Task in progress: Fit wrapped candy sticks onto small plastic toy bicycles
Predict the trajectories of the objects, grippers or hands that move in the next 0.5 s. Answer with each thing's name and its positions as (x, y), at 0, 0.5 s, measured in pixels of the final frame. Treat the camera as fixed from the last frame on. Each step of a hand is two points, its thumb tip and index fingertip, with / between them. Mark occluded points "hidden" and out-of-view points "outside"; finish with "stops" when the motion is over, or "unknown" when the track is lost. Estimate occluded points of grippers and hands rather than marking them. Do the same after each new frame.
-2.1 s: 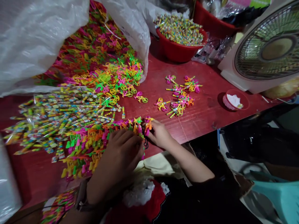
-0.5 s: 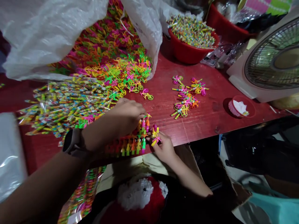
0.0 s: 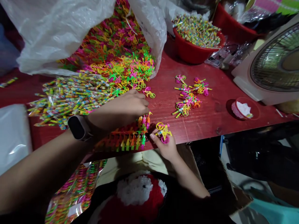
yellow toy bicycle with candy stick: (163, 132) (153, 137)
left hand: (140, 115)/(142, 119) (145, 108)/(145, 110)
right hand: (152, 135)/(153, 135) (152, 144)/(145, 138)

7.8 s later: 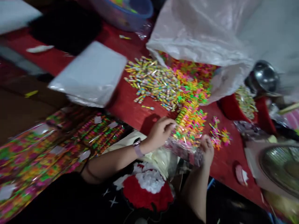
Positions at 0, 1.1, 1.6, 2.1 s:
display card of toy bicycles: (189, 124) (177, 144) (202, 148) (177, 141)
clear plastic bag: (183, 151) (169, 173) (202, 190) (172, 168)
left hand: (175, 126)/(177, 126) (162, 157)/(159, 155) (183, 153)/(176, 155) (160, 147)/(162, 149)
right hand: (206, 137)/(202, 141) (180, 168)/(176, 169) unknown

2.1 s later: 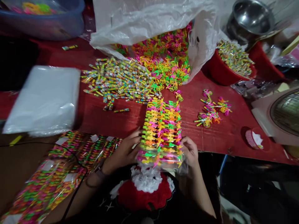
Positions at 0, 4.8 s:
right hand: (180, 144)/(180, 147) (260, 136)/(263, 138)

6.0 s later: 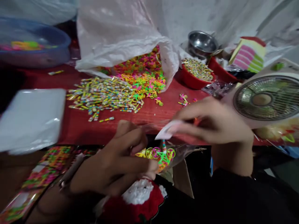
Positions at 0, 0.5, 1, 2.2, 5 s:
display card of toy bicycles: (156, 157) (128, 178) (101, 212) (100, 189) hidden
clear plastic bag: (164, 149) (134, 169) (111, 201) (108, 180) hidden
left hand: (146, 163)/(155, 165) (124, 170)/(126, 172) (107, 177)/(113, 191) (83, 172)/(95, 181) outside
right hand: (181, 131)/(180, 134) (149, 170)/(153, 171) (117, 198)/(139, 189) (114, 179)/(121, 180) (136, 125)/(139, 126)

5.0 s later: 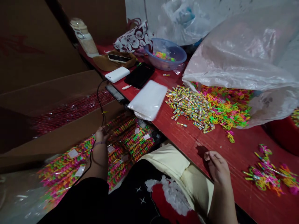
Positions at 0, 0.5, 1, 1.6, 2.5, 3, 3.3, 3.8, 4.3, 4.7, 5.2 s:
pink toy bicycle with yellow wheels: (230, 136) (230, 136) (230, 136) (230, 136) (216, 132) (215, 135) (215, 132) (236, 142) hidden hidden hidden
wrapped candy stick: (182, 124) (182, 124) (182, 124) (185, 129) (225, 131) (225, 132) (224, 131) (241, 147) hidden hidden hidden
pink toy bicycle with lime wheels: hidden hidden hidden hidden hidden hidden hidden hidden hidden (242, 140) (233, 135)
right hand: (210, 154)/(208, 155) (211, 154)/(208, 154) (211, 155)/(206, 156) (220, 147)/(217, 145) (237, 130)/(231, 127) (235, 132)/(228, 132) (230, 130)/(225, 134) (248, 139)/(246, 142) (224, 127)/(228, 125) (240, 135)/(239, 140) (228, 134)/(229, 136)

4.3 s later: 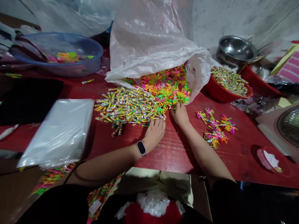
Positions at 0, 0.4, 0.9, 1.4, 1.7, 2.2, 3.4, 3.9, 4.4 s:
pink toy bicycle with lime wheels: hidden (187, 116) (175, 119) (172, 120) (169, 120) (174, 122) hidden hidden hidden
wrapped candy stick: hidden hidden hidden hidden hidden hidden hidden (153, 128) (166, 130)
left hand: (162, 127)/(163, 125) (163, 128)/(162, 127) (165, 128)/(166, 127) (169, 126)/(171, 130) (169, 125)/(171, 125) (168, 123)/(167, 129) (152, 122)/(153, 117) (158, 117)/(155, 118) (164, 130)/(164, 132)
right hand: (172, 110)/(175, 106) (183, 113)/(185, 118) (170, 121)/(173, 121) (173, 119)/(172, 122) (171, 120)/(171, 120) (175, 119)/(174, 118) (210, 120)/(212, 121) (175, 115)/(176, 111) (176, 122)/(176, 119)

